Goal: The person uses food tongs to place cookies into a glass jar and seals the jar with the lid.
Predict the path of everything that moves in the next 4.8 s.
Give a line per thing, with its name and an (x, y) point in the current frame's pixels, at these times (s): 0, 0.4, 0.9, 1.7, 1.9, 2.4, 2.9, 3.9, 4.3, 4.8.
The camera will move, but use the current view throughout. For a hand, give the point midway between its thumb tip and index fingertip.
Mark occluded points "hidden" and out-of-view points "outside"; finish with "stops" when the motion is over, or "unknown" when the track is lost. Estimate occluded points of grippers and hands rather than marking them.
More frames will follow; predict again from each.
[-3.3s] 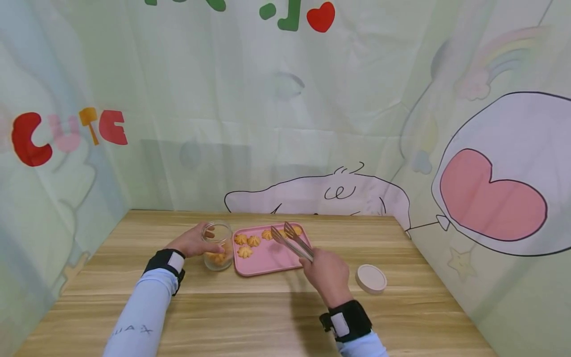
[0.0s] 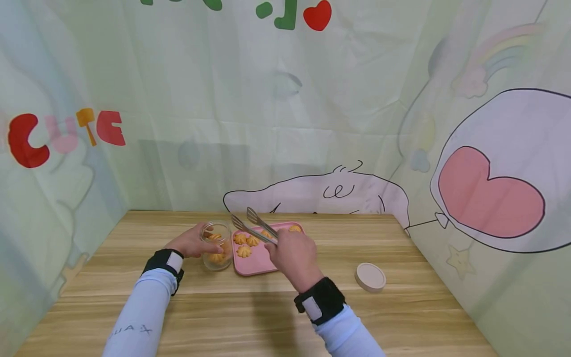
metal food tongs: (259, 230) (262, 237) (262, 247) (257, 256) (258, 257) (258, 258) (261, 258) (268, 256) (272, 251) (272, 239)
golden swirl cookie: (244, 251) (244, 251) (244, 251) (244, 251) (244, 251) (246, 249) (249, 249) (256, 248) (258, 242) (257, 229)
right hand: (279, 249) (282, 254) (281, 264) (279, 273) (278, 274) (278, 276) (280, 277) (288, 275) (290, 269) (290, 258)

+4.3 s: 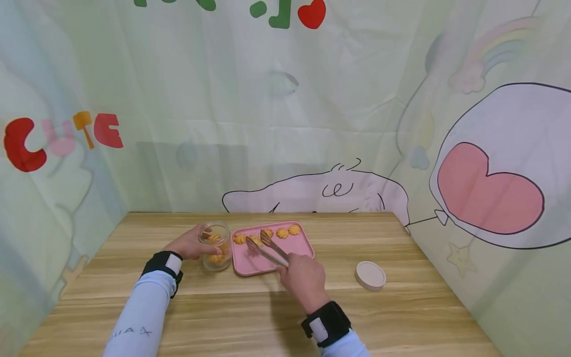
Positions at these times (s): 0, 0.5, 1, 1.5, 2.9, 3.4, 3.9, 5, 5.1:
metal food tongs: (270, 251) (270, 239) (257, 230) (242, 227) (245, 228) (256, 225) (266, 227) (304, 228) (304, 229)
golden swirl cookie: (257, 242) (255, 229) (240, 219) (225, 216) hidden hidden hidden hidden hidden
right hand: (289, 269) (288, 258) (276, 246) (263, 241) (266, 242) (275, 238) (286, 244) (321, 241) (321, 242)

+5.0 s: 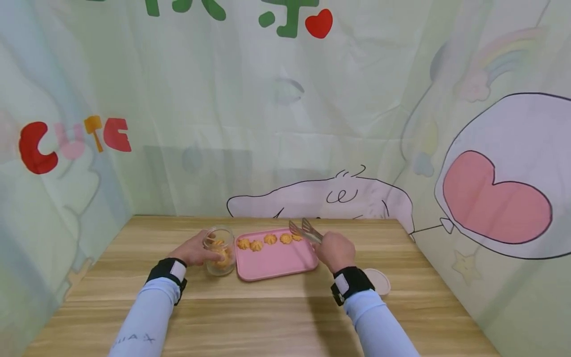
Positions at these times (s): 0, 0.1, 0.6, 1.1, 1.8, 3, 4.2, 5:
metal food tongs: (309, 234) (309, 235) (308, 238) (306, 239) (306, 239) (307, 239) (288, 223) (248, 226)
golden swirl cookie: (298, 237) (298, 237) (298, 237) (299, 235) (300, 235) (299, 233) (274, 211) (229, 215)
right hand: (325, 248) (326, 249) (324, 253) (325, 255) (322, 255) (324, 257) (304, 239) (271, 244)

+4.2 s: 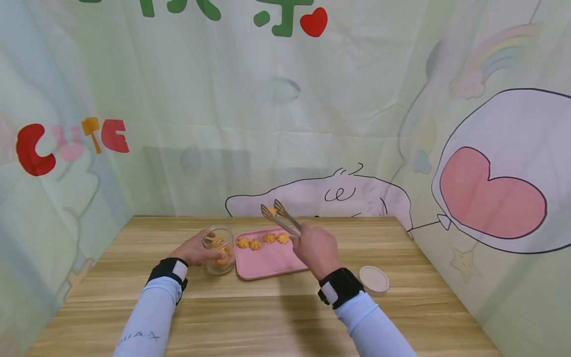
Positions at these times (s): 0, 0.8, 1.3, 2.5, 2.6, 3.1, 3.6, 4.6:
metal food tongs: (285, 221) (246, 225) (238, 232) (282, 223) (286, 224) (295, 236) (293, 243) (293, 244)
golden swirl cookie: (272, 210) (227, 214) (217, 240) hidden hidden hidden hidden hidden
right hand: (302, 237) (269, 242) (262, 245) (298, 239) (302, 241) (312, 251) (309, 261) (309, 261)

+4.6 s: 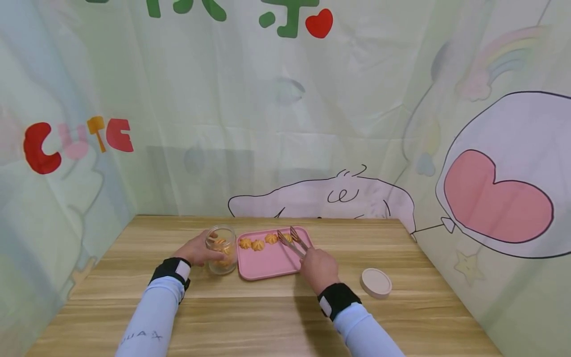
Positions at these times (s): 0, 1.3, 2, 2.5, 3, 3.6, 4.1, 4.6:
metal food tongs: (295, 245) (295, 233) (280, 224) (266, 223) (251, 227) (241, 234) (254, 228) (265, 225)
golden swirl cookie: (287, 238) (285, 226) (268, 215) (251, 212) (234, 215) (218, 241) stops
right hand: (312, 262) (312, 250) (297, 237) (286, 237) (272, 242) (263, 248) (275, 240) (285, 239)

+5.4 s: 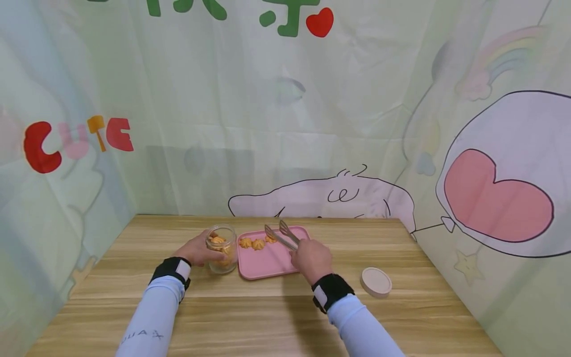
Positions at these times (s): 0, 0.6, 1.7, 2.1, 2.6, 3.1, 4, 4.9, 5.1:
metal food tongs: (285, 238) (278, 243) (279, 243) (281, 241) (286, 232) (264, 223) (242, 230) (267, 225) (272, 229)
golden swirl cookie: (270, 239) (270, 239) (271, 237) (273, 236) (276, 224) (251, 214) (223, 237) hidden hidden
right hand: (302, 255) (295, 257) (295, 259) (300, 256) (303, 247) (284, 238) (265, 245) (285, 240) (290, 248)

